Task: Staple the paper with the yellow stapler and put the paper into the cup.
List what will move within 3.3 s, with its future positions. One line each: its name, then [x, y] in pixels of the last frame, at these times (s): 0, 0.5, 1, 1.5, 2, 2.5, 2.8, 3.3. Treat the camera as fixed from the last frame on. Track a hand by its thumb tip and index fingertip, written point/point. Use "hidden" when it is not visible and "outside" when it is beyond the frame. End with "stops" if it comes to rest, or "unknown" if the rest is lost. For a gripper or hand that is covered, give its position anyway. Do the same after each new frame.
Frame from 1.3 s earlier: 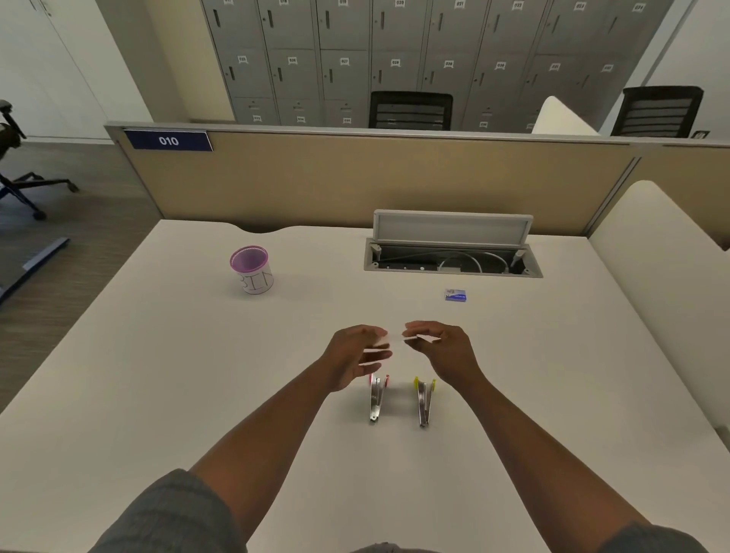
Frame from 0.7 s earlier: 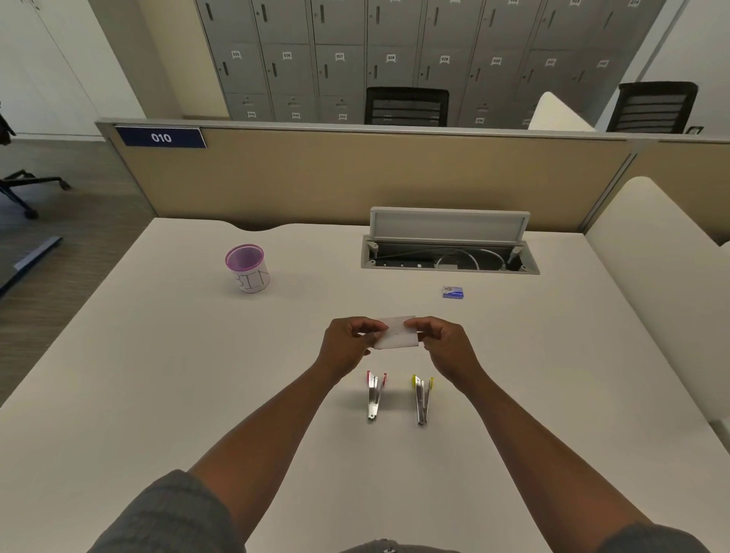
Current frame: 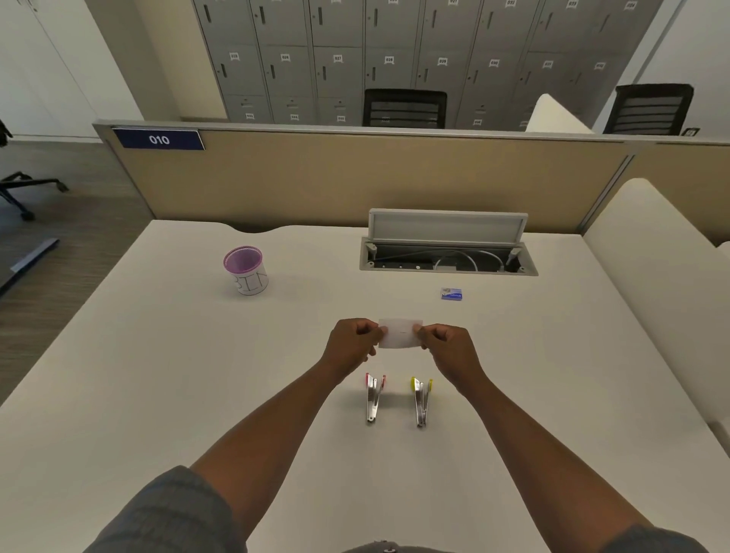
small white paper: [400, 333] [399, 332] [395, 332] [376, 317] [299, 260] [228, 247] [232, 253] [233, 265]
left hand: [382, 330]/[382, 340] [380, 327]/[380, 337] [379, 329]/[379, 337] [341, 330]/[344, 329] [303, 350]/[289, 328] [303, 351]/[290, 329] [301, 351]/[287, 330] [298, 346]/[285, 327]
right hand: [418, 326]/[419, 345] [415, 325]/[416, 340] [398, 331]/[405, 333] [394, 310]/[391, 315] [309, 246]/[307, 250] [239, 231]/[238, 237] [239, 240]/[239, 242] [283, 250]/[278, 250]

